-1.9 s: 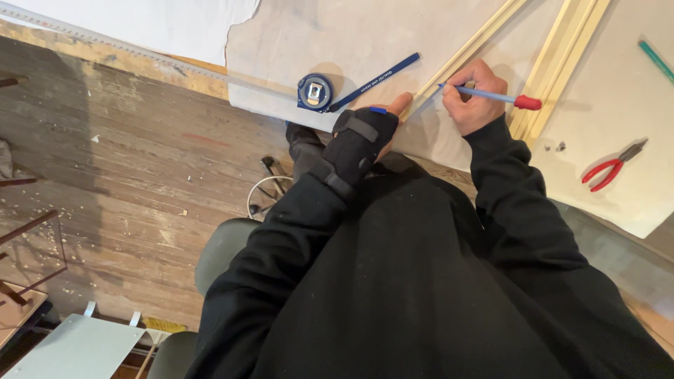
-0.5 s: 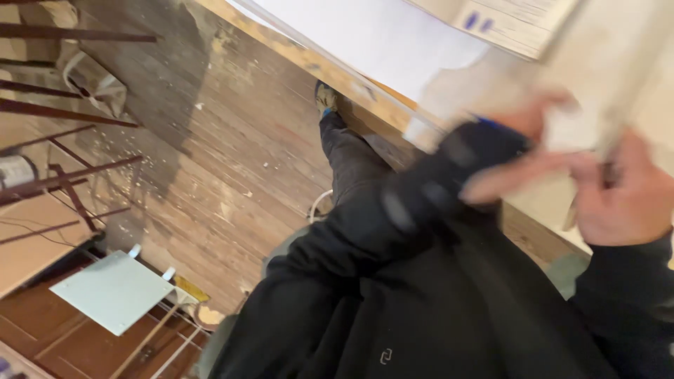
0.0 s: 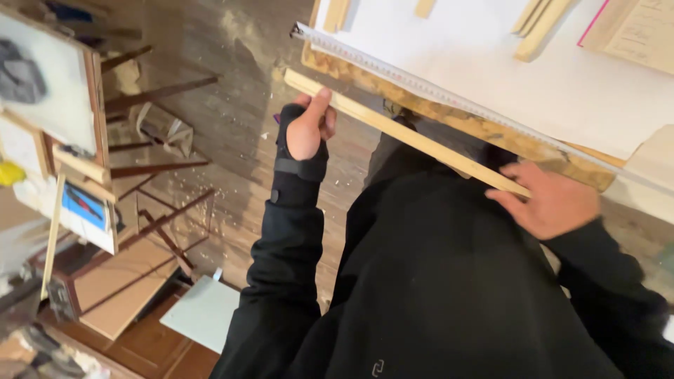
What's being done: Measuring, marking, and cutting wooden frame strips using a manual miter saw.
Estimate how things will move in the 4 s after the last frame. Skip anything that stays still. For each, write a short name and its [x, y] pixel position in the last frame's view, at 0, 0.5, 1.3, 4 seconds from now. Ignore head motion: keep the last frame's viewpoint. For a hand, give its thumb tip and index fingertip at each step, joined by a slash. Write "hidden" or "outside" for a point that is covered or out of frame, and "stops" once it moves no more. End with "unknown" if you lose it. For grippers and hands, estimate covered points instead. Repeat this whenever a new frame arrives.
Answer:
shorter wooden frame strip: [406, 134] [463, 161] [453, 152] [501, 153]
left hand: [326, 92]/[334, 101] [360, 89]/[367, 112] [357, 77]/[367, 100] [391, 87]/[398, 112]
right hand: [501, 192]/[517, 170] [567, 239]/[569, 234] outside [629, 210]/[636, 195]

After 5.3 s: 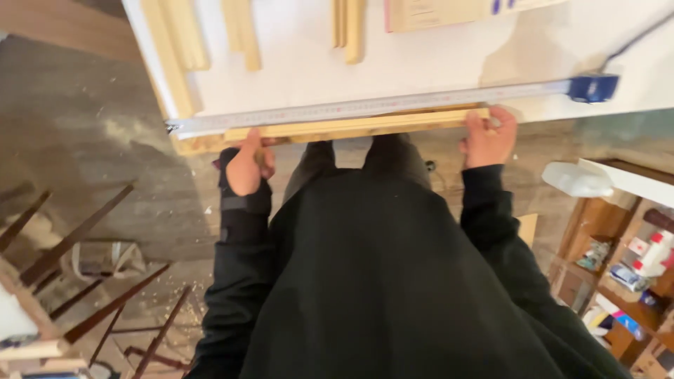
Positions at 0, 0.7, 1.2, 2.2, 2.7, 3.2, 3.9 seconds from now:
shorter wooden frame strip: [358, 125] [352, 119] [373, 121] outside hidden hidden hidden
blue pen with red cap: hidden hidden hidden outside outside outside [570, 4]
blue tape measure: [592, 88] [592, 88] [592, 88] [620, 82] [637, 78] [587, 85] [587, 85]
left hand: [248, 127]/[273, 137] [246, 127]/[268, 138] [295, 75]/[309, 99] outside outside [521, 38]/[518, 25] [502, 38]/[509, 12]
right hand: [476, 113]/[496, 108] [471, 104]/[490, 105] [502, 169]/[505, 155] outside outside outside outside

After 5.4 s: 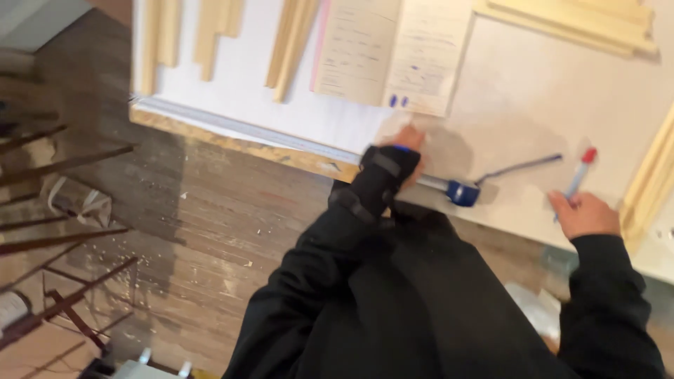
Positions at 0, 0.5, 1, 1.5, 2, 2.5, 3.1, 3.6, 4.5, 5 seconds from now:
longer wooden frame strip: hidden hidden hidden hidden outside outside [54, 261] [53, 271] [78, 250] hidden
left hand: [419, 157]/[420, 136] [234, 270]/[233, 272] [143, 327]/[154, 321] [62, 375]/[69, 368] outside outside outside outside outside outside
right hand: [554, 197]/[572, 216] [444, 133]/[457, 143] [182, 218]/[196, 230] [61, 276]/[72, 278] outside outside outside outside outside outside

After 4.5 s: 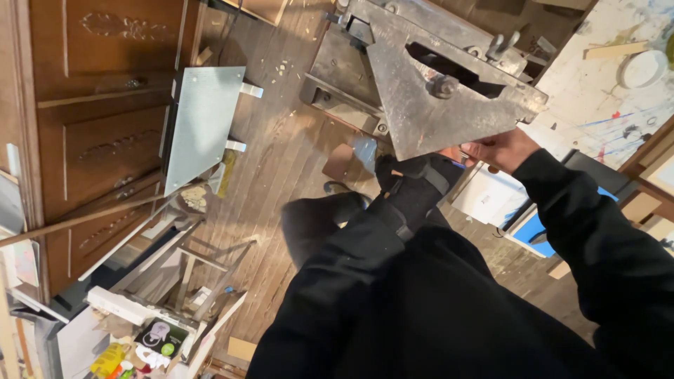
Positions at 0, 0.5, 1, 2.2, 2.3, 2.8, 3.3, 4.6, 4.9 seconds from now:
longer wooden frame strip: [469, 151] hidden hidden hidden hidden hidden [470, 125] [385, 237] [352, 271]
left hand: [451, 128]/[448, 115] [449, 145]/[441, 128] [463, 142]/[453, 118] [408, 155]/[403, 141] [403, 163]/[398, 150] [417, 161]/[413, 147] [448, 129]/[444, 111] [388, 270]/[401, 258] [377, 360]/[391, 345]
right hand: [465, 148]/[465, 146] [465, 143]/[471, 148] [461, 147]/[472, 156] [453, 137]/[472, 148] [453, 137]/[473, 149] [446, 138]/[464, 151] [450, 144]/[469, 156] [403, 258]/[401, 281] [384, 320]/[370, 336]

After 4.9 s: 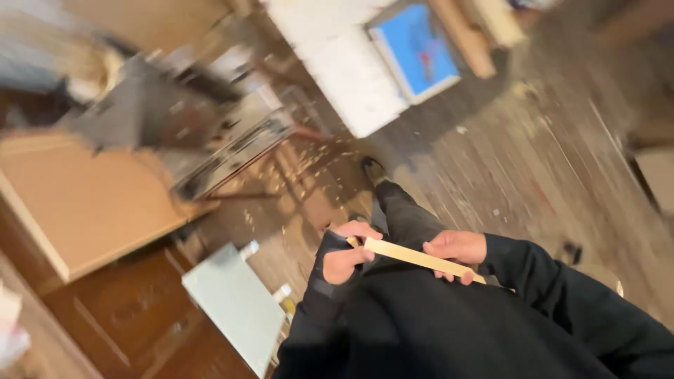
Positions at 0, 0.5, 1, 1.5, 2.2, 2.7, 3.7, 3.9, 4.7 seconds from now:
longer wooden frame strip: [421, 259] outside outside outside outside outside outside outside outside
left hand: [378, 258]/[379, 238] [638, 226]/outside outside outside outside outside outside outside outside
right hand: [424, 245]/[435, 269] [642, 232]/[625, 252] outside outside outside outside outside outside outside

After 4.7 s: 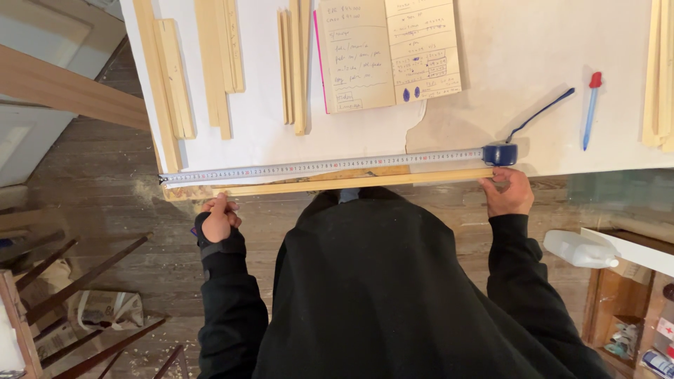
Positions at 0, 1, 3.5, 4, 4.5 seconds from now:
longer wooden frame strip: [358, 183] [354, 184] [306, 187] [329, 183] [360, 176]
left hand: [216, 195]/[215, 202] [202, 197]/[210, 204] [197, 211]/[186, 195] [211, 207]/[201, 191] [211, 212]/[199, 190]

